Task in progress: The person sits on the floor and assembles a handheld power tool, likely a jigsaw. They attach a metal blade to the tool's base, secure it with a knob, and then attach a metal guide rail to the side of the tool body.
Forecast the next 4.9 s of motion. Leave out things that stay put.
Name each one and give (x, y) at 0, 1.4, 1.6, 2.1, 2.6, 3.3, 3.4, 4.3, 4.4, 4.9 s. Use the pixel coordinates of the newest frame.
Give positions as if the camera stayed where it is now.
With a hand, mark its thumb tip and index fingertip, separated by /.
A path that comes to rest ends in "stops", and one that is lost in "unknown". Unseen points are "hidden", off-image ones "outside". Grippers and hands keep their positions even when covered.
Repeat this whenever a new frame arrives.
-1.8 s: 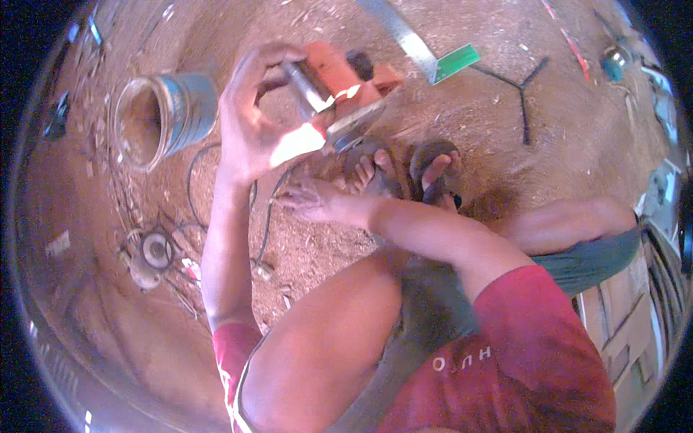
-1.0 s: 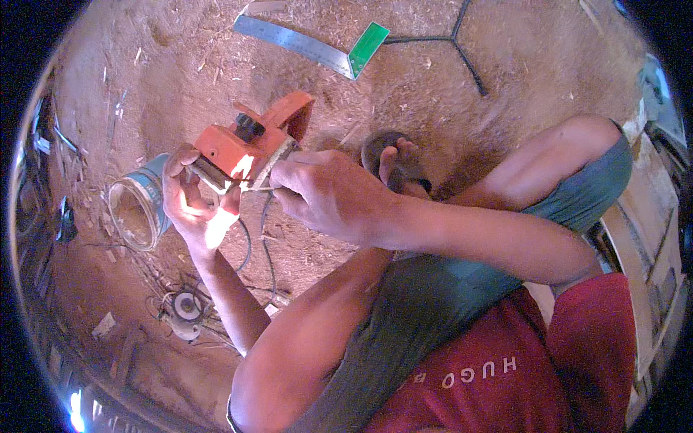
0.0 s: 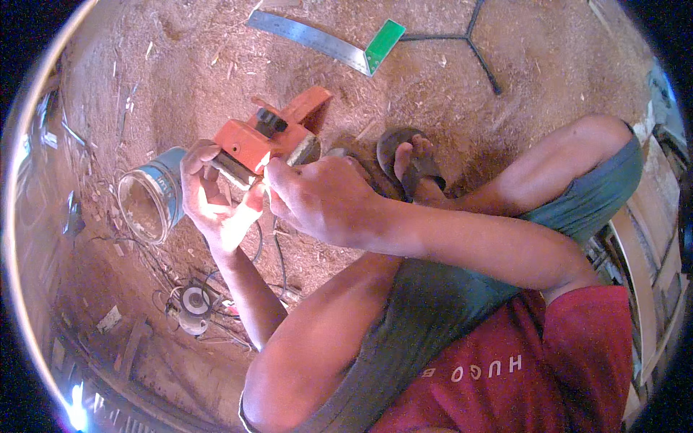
orange electric hand planer: (267, 137) (273, 144) (236, 176) (249, 178) (353, 123) (358, 151) (356, 172) (354, 137) (325, 152) (351, 156)
left hand: (262, 190)/(212, 144) (264, 182)/(212, 155) (213, 227)/(175, 210) (220, 202)/(232, 136) (254, 171)/(221, 127) (256, 182)/(214, 143) (260, 197)/(209, 160) (212, 161)/(185, 125) (232, 177)/(183, 140) (267, 181)/(236, 95)
right hand: (274, 198)/(283, 180) (320, 125)/(306, 96) (287, 142)/(278, 119) (177, 205)/(118, 162) unknown

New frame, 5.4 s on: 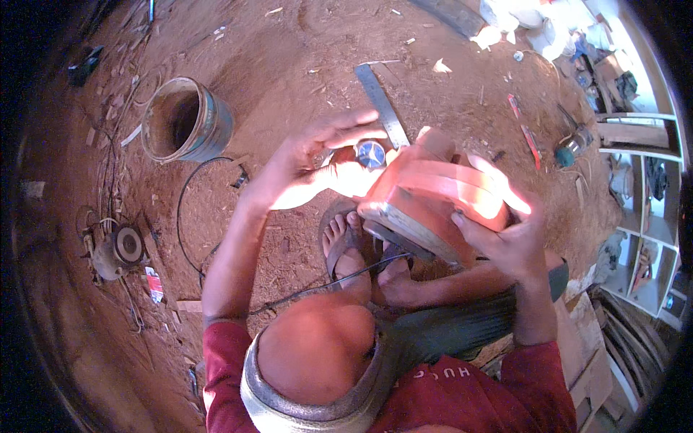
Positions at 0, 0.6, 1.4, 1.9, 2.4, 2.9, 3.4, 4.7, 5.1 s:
orange electric hand planer: (424, 195) (413, 191) (390, 167) (392, 176) (303, 154) (311, 180) (290, 195) (283, 211) (285, 208)
left hand: (365, 172)/(372, 119) (342, 145)/(330, 99) (316, 156)/(352, 146) (354, 143)/(325, 79) (297, 143)/(272, 82) (303, 191)/(290, 141) (295, 226)/(263, 161) (268, 221)/(258, 196) (270, 212)/(262, 185)
right hand: (460, 214)/(471, 159) (463, 216)/(482, 161) (466, 164)/(456, 148) (483, 168)/(439, 147) (373, 156)/(343, 156) (356, 170)/(340, 175) (324, 188)/(328, 154) (303, 224)/(302, 209) (310, 221)/(305, 190)

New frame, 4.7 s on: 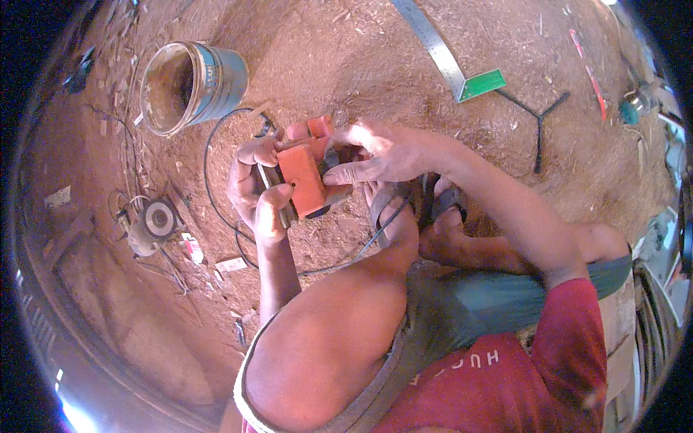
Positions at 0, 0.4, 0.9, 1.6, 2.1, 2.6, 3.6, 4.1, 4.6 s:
orange electric hand planer: (305, 171) (307, 167) (309, 169) (310, 172) (310, 173) (311, 178) (320, 162) (304, 179) (304, 193)
left hand: (285, 189)/(270, 158) (286, 178)/(273, 145) (273, 182)/(281, 151) (273, 185)/(284, 157) (275, 181)/(283, 160) (278, 185)/(285, 167) (285, 160)/(290, 146) (300, 185)/(280, 160) (292, 199)/(259, 165)
right hand: (332, 184)/(332, 162) (341, 176)/(332, 140) (339, 161)/(341, 161) (340, 162)/(348, 169) (346, 178)/(339, 145) (352, 181)/(343, 156) (360, 172)/(341, 140) (323, 173)/(308, 135) (322, 177)/(305, 152)

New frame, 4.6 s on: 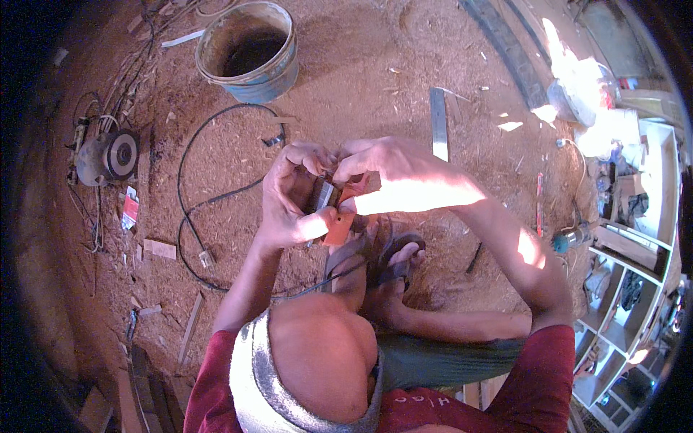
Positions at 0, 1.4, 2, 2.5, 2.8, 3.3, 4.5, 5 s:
orange electric hand planer: (338, 214) (372, 233) (367, 233) (376, 232) (376, 238) (378, 238) (345, 228) (349, 227)
left hand: (336, 214)/(317, 170) (377, 245)/(379, 205) (365, 249)/(347, 195) (375, 239)/(347, 188) (374, 243)/(347, 192) (383, 247)/(367, 206) (351, 248)/(350, 181) (348, 249)/(352, 177)
right hand: (357, 209)/(345, 182) (383, 226)/(377, 214) (379, 233)/(373, 210) (388, 227)/(390, 208) (386, 231)/(383, 209) (381, 224)/(378, 218) (366, 203)/(367, 195) (379, 201)/(376, 196)

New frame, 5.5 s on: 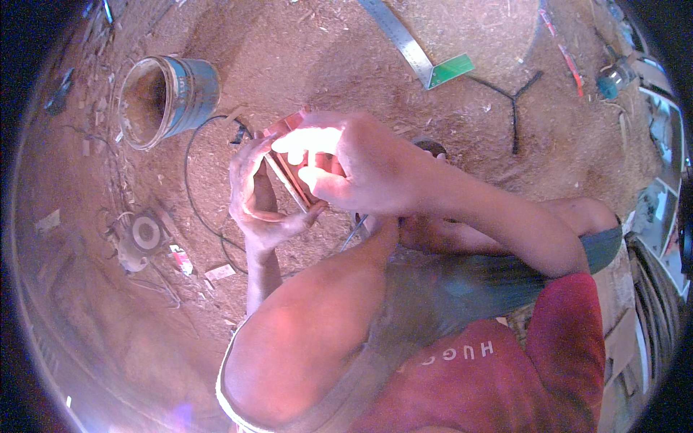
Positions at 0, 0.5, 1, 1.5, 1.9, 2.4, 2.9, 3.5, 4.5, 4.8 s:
orange electric hand planer: (297, 175) (302, 168) (309, 169) (293, 163) (295, 167) (301, 188) (292, 193) (282, 192) (296, 169) (294, 171)
flat wooden shim strip: (292, 179) (297, 178) (296, 178) (295, 182) (294, 185) (293, 188) (287, 190) (279, 186) (318, 139) (313, 149)
left hand: (323, 203)/(270, 141) (317, 205)/(281, 148) (321, 204)/(276, 140) (320, 205)/(276, 140) (321, 212)/(274, 143) (321, 213)/(273, 142) (314, 214)/(261, 145) (311, 213)/(255, 143) (309, 221)/(249, 146) (313, 222)/(251, 145)
right hand: (307, 177)/(302, 167) (307, 178)/(301, 158) (322, 190)/(298, 154) (328, 190)/(303, 182) (320, 204)/(301, 177) (312, 203)/(293, 162) (308, 200)/(286, 152) (300, 207)/(277, 141) (337, 166)/(331, 115) (335, 178)/(323, 128)

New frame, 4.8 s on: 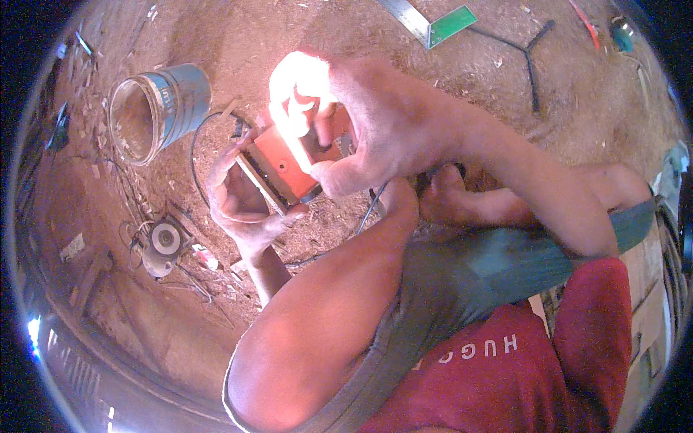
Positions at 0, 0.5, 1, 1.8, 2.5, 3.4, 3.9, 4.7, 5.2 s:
orange electric hand planer: (284, 165) (269, 176) (280, 195) (316, 177) (298, 151) (275, 164) (287, 130) (284, 141) (285, 138)
flat wooden shim strip: (292, 141) (265, 160) hidden hidden hidden (259, 169) (274, 172) (283, 177) (280, 176)
left hand: (312, 215)/(234, 146) (308, 214)/(224, 147) (321, 205)/(231, 147) (320, 184)/(228, 147) (318, 197)/(226, 151) (307, 204)/(233, 142) (307, 194)/(232, 145) (313, 196)/(240, 144) (314, 196)/(240, 143)
right hand: (322, 168)/(301, 114) (288, 155)/(280, 146) (263, 136)/(267, 125) (281, 123)/(278, 108) (339, 50)/(344, 47) (290, 186)/(286, 168) (292, 200)/(291, 185) (309, 190)/(286, 165) (304, 189)/(273, 159)

